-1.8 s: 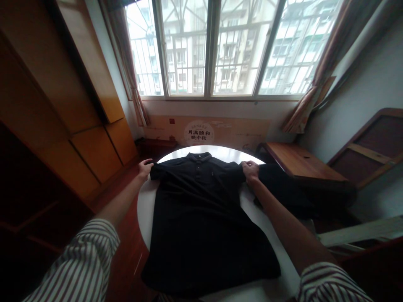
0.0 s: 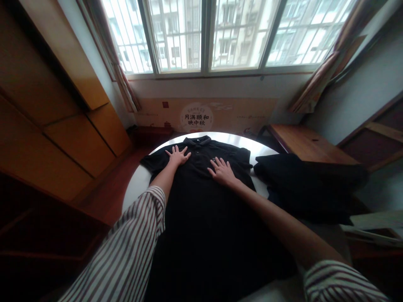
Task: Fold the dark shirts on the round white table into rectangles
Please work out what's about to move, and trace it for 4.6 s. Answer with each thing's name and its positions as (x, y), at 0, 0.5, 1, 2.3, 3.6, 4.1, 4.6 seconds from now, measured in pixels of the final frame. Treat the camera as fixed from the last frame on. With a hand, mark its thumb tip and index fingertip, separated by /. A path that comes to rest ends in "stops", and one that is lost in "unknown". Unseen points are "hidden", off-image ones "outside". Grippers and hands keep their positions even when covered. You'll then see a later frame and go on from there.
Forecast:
left hand: (190, 153)/(186, 147) (187, 153)/(186, 152) (192, 283)/(199, 261) (144, 268)/(146, 260) (186, 181)/(186, 179) stops
right hand: (207, 170)/(210, 161) (233, 252)/(228, 219) (240, 281)/(231, 249) (275, 276)/(284, 285) (242, 147)/(243, 148) (234, 154)/(238, 154) (237, 155)/(240, 152)

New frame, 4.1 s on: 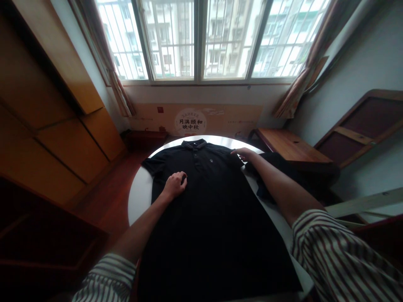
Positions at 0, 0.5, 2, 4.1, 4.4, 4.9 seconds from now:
black polo shirt: (205, 210) (205, 209) (203, 207) (198, 204) stops
left hand: (186, 179)/(186, 178) (186, 179)/(186, 178) (186, 179)/(187, 178) (156, 155)/(152, 152) (175, 165)/(176, 158) (170, 157)/(168, 159)
right hand: (228, 154)/(232, 154) (231, 155)/(233, 153) (220, 149)/(217, 149) (203, 211)/(200, 196) stops

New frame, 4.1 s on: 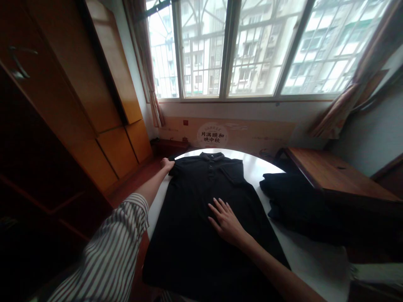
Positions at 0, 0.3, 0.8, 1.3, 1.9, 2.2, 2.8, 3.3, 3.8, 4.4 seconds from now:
black polo shirt: (208, 214) (208, 215) (209, 216) (210, 216) (211, 216) (212, 217) (212, 219) (210, 221) (212, 221) (211, 180)
left hand: (175, 161)/(172, 158) (190, 172)/(192, 166) (187, 164)/(185, 166) unknown
right hand: (209, 218)/(208, 204) (209, 219)/(208, 204) (209, 219)/(208, 205) (209, 220)/(208, 205) (209, 258)/(209, 224) outside/(219, 275) outside/(280, 299) outside outside unknown

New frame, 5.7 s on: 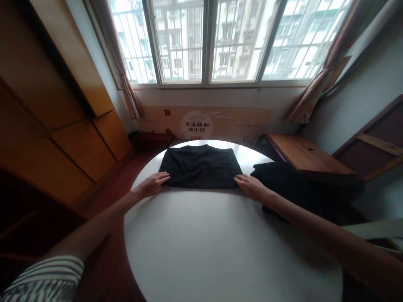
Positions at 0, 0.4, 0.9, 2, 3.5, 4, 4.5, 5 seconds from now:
black polo shirt: (201, 168) (200, 170) (202, 231) (204, 212) (201, 212) (203, 214) (203, 213) (199, 211)
left hand: (162, 185)/(170, 180) (156, 184)/(162, 179) (139, 149)/(140, 143) (159, 181)/(159, 178) (164, 188)/(165, 181) (191, 202)/(195, 191) (199, 229)/(207, 216) (262, 296)/outside
right hand: (243, 185)/(234, 184) (255, 181)/(244, 180) (278, 152)/(265, 150) (241, 184)/(242, 179) (249, 217)/(248, 201) (220, 205)/(216, 195) (228, 180)/(234, 174) (217, 175)/(221, 169)

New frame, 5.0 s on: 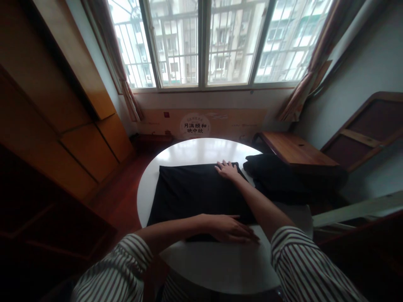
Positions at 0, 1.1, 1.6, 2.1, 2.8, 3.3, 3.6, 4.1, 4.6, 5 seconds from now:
black polo shirt: (200, 195) (215, 201) (226, 195) (228, 193) (229, 193) (229, 194) (226, 197) (227, 199) (231, 196) (231, 191)
left hand: (249, 245)/(265, 251) (208, 172)/(199, 155) (240, 213)/(228, 192) (234, 223)/(255, 216) (237, 225)/(262, 226) (239, 212)/(248, 209) (226, 164)/(228, 163) (237, 161)/(237, 160) (236, 160)/(237, 157) (224, 221)/(225, 212)
right hand: (215, 167)/(218, 162) (215, 172)/(206, 171) (231, 173)/(229, 166) (232, 172)/(231, 164) (244, 191)/(249, 171) (253, 210)/(260, 187) (255, 223)/(258, 197) (258, 219)/(255, 201) (266, 213)/(260, 201) (247, 207)/(239, 199)

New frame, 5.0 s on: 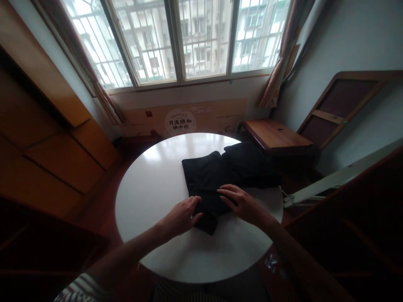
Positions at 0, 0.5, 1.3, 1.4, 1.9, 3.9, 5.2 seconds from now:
black polo shirt: (207, 185) (206, 187) (209, 188) (208, 188) (212, 191) (201, 201) (188, 199)
left hand: (202, 215)/(202, 206) (199, 219)/(202, 216) (209, 208)/(203, 210) (211, 202)/(211, 199) (213, 231)/(225, 214) (184, 140)/(186, 145) (207, 235)/(211, 232)
right hand: (221, 198)/(215, 191) (208, 179)/(208, 180) (183, 167)/(183, 161) (192, 168)/(190, 162) (209, 160)/(213, 156) unknown

